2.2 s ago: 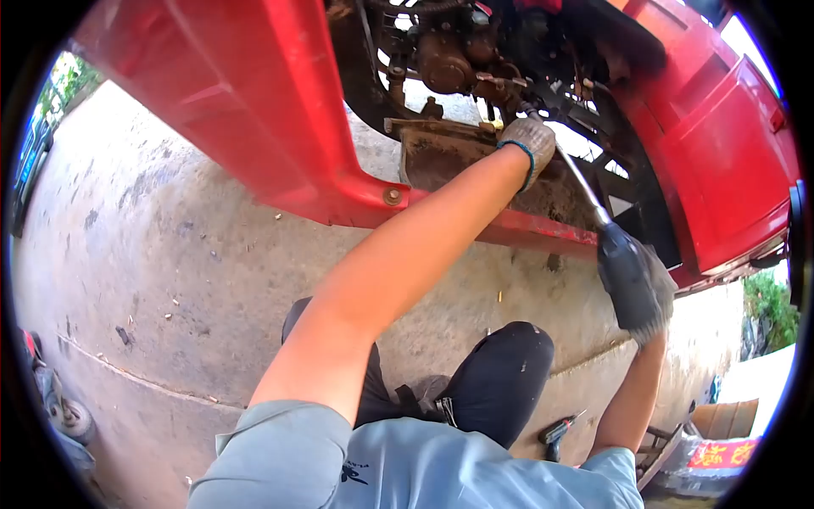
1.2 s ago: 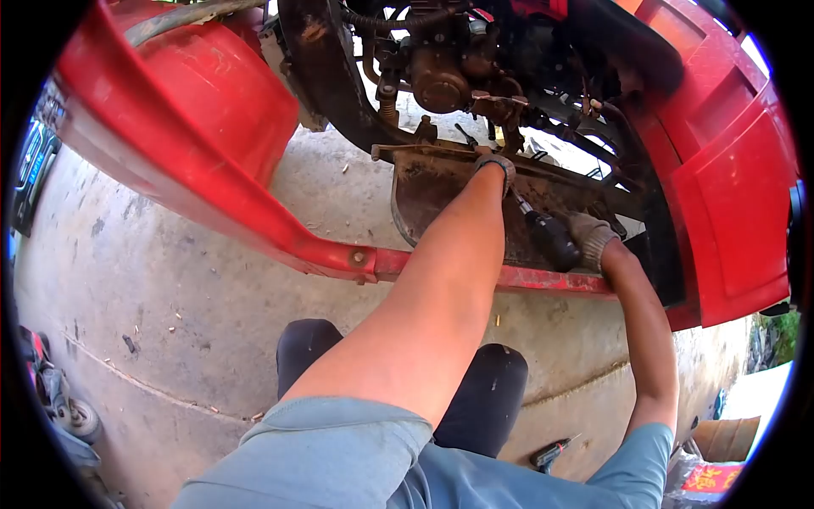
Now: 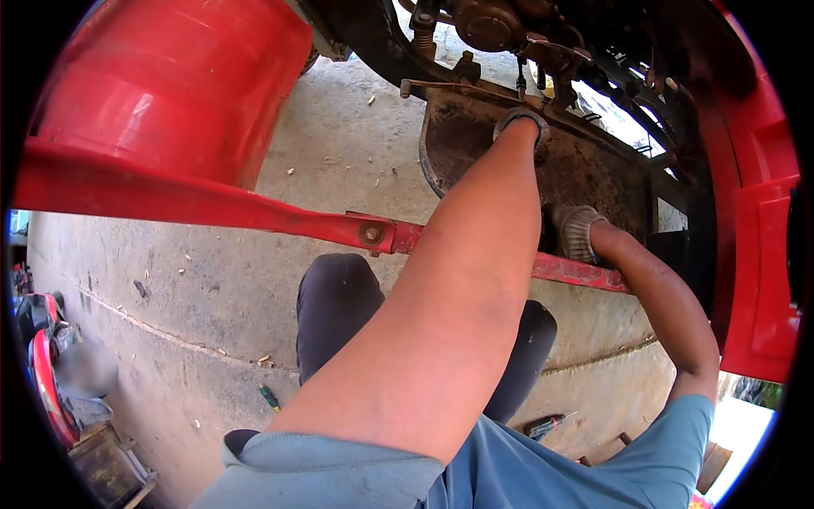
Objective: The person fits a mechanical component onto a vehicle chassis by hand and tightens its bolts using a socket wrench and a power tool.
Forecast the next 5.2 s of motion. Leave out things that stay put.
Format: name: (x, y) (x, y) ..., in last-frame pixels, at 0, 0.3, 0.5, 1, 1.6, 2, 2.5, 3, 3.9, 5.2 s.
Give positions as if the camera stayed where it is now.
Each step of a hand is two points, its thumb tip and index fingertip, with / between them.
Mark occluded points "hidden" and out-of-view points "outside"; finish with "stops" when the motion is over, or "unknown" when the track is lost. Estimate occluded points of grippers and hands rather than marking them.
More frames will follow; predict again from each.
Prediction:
black cordless impact wrench: (549, 229) (550, 227) (550, 227) (550, 226) (551, 222) (548, 223) (540, 223) (576, 232) (557, 222) (543, 211)
long steel socket extension bar: hidden hidden hidden hidden hidden hidden (526, 166) (568, 156) (548, 112) (551, 122)
left hand: (540, 130)/(532, 123) (529, 139)/(524, 131) (530, 132)/(523, 125) (526, 139)/(521, 130) (529, 127)/(520, 122) (529, 120)/(519, 115) (514, 149)/(518, 139) (528, 157)/(565, 153) (517, 166)/(527, 156) (506, 74)/(499, 67)
right hand: (554, 259)/(560, 231) (552, 257)/(555, 224) (554, 251)/(555, 221) (550, 246)/(553, 221) (547, 244)/(554, 219) (546, 245)/(553, 215) (556, 254)/(564, 222) (606, 262)/(602, 236) (584, 246)/(588, 226) (571, 226)/(571, 212)

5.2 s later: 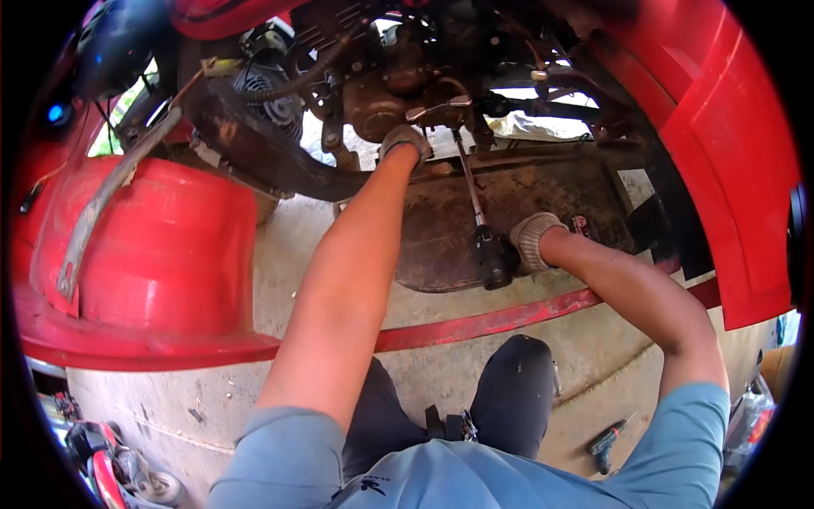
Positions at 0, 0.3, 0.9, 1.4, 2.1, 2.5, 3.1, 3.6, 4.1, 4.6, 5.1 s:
black cordless impact wrench: (495, 258) (493, 257) (495, 259) (489, 260) (491, 264) (492, 262) (483, 259) (493, 263) (550, 234) (562, 230) (563, 228)
long steel socket extension bar: (468, 176) (469, 175) (472, 182) (474, 195) (466, 194) (467, 182) (459, 173) (461, 173) (457, 174) (457, 173) (474, 193)
left hand: (418, 150)/(413, 145) (436, 145)/(423, 143) (437, 159)/(420, 152) (466, 411)/(445, 409) (494, 376)/(494, 374) (481, 407)/(468, 403) (464, 218)/(466, 214) (462, 221)/(463, 210) (460, 219)/(455, 210) (470, 195)/(455, 198) (478, 221)/(458, 226)
right hand: (525, 260)/(523, 245) (522, 271)/(523, 252) (529, 262)/(528, 253) (517, 272)/(511, 256) (517, 278)/(519, 259) (520, 275)/(523, 255) (516, 266)/(512, 246) (525, 268)/(517, 241) (584, 246)/(572, 201) (594, 240)/(594, 200) (596, 243)/(592, 199)

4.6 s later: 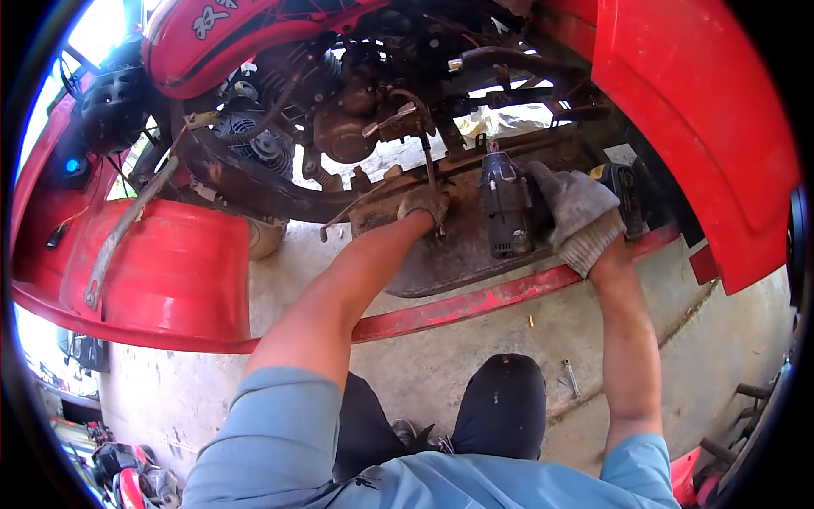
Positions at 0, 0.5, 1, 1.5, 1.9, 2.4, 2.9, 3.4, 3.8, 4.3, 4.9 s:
black cordless impact wrench: (510, 206) (511, 204) (507, 237) (429, 338) (436, 292) (499, 275) (500, 252) (493, 238) (466, 222) stops
long steel socket extension bar: (431, 176) (441, 190) (360, 119) (283, 126) (344, 121) (430, 160) (423, 153) (421, 142) stops
left hand: (446, 195)/(434, 201) (447, 217)/(432, 225) (390, 153)/(388, 168) (311, 118)/(356, 136) (389, 163)/(388, 158) (466, 199)/(470, 186) (456, 181)/(461, 172) (451, 168)/(452, 161) (435, 179)/(440, 165) (438, 204)/(450, 169) (452, 188)/(459, 167)
right hand: (551, 211)/(539, 166) (555, 214)/(537, 166) (520, 247)/(519, 170) (455, 322)/(443, 265) (473, 290)/(464, 244) (521, 280)/(521, 243) (528, 254)/(514, 217) (518, 236)/(508, 208) (494, 225)/(484, 200) (490, 220)/(485, 196) (480, 226)/(476, 193)

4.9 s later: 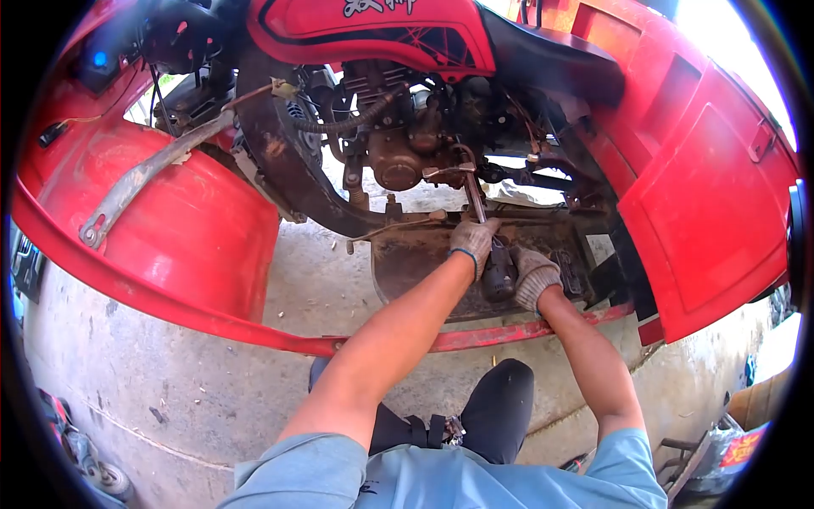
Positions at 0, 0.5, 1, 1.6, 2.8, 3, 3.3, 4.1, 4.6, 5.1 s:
black cordless impact wrench: (500, 271) (502, 272) (503, 274) (502, 272) (531, 291) (548, 309) (568, 416) (525, 490) stops
long steel socket extension bar: (477, 201) (479, 201) (480, 203) (479, 204) (487, 204) (514, 210) (560, 270) (560, 449) stops
left hand: (489, 243)/(498, 229) (494, 238)/(493, 237) (493, 227)/(493, 238) (489, 233)/(491, 239) (512, 226)/(518, 237) (539, 237)/(538, 250) (581, 354)/(563, 363) (446, 326)/(463, 318) (462, 326)/(455, 310) (459, 319)/(442, 303)
right hand: (508, 278)/(508, 253) (509, 277)/(512, 258) (508, 279)/(511, 257) (508, 279)/(511, 258) (548, 292)/(545, 259) (558, 317)/(563, 281) (575, 405)/(587, 383) (523, 493)/(536, 485) (530, 471)/(537, 463) (491, 408)/(490, 408)

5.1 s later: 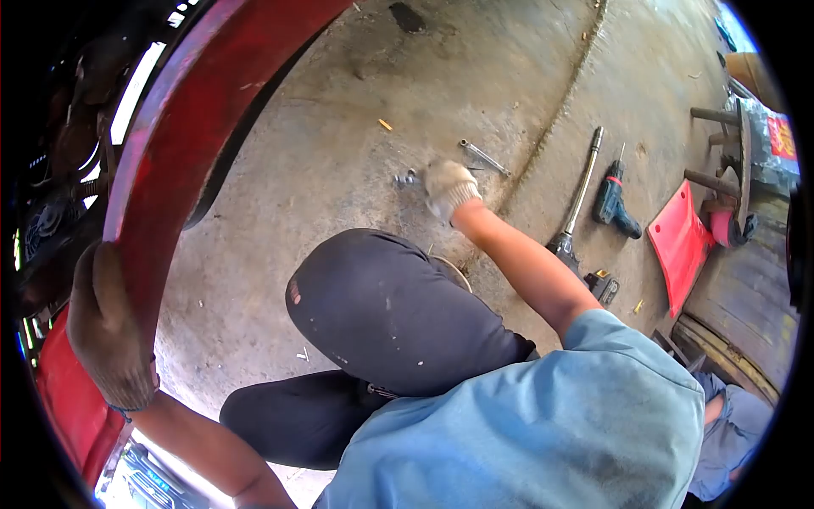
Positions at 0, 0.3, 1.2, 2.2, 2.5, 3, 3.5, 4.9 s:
short steel socket: (408, 177) (405, 166) (566, 185) hidden hidden hidden hidden hidden
left hand: (99, 254)/(99, 245) (106, 256)/(97, 239) (100, 260)/(98, 241) (104, 314)/(111, 316) (91, 313)/(106, 323) (97, 294)/(119, 301) (89, 284)/(114, 312) (85, 292)/(117, 318)
right hand: (435, 189)/(434, 190) (414, 177)/(418, 161) (560, 205)/(565, 175) (100, 69)/(112, 52) (122, 82)/(135, 81) (158, 67)/(159, 74) (142, 132)/(144, 132) (133, 90)/(136, 91)

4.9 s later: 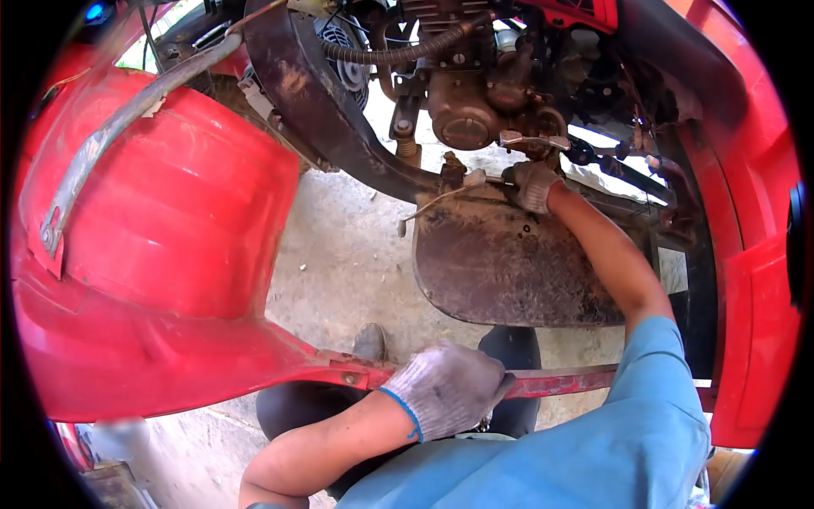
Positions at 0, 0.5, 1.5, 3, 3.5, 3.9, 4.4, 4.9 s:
right hand: (522, 189)/(515, 182) (529, 187)/(533, 186) (515, 179)/(516, 180) (514, 175)/(515, 176) (514, 172)/(514, 170) (553, 203)/(550, 197) (527, 221)/(526, 217) (534, 199)/(531, 186)

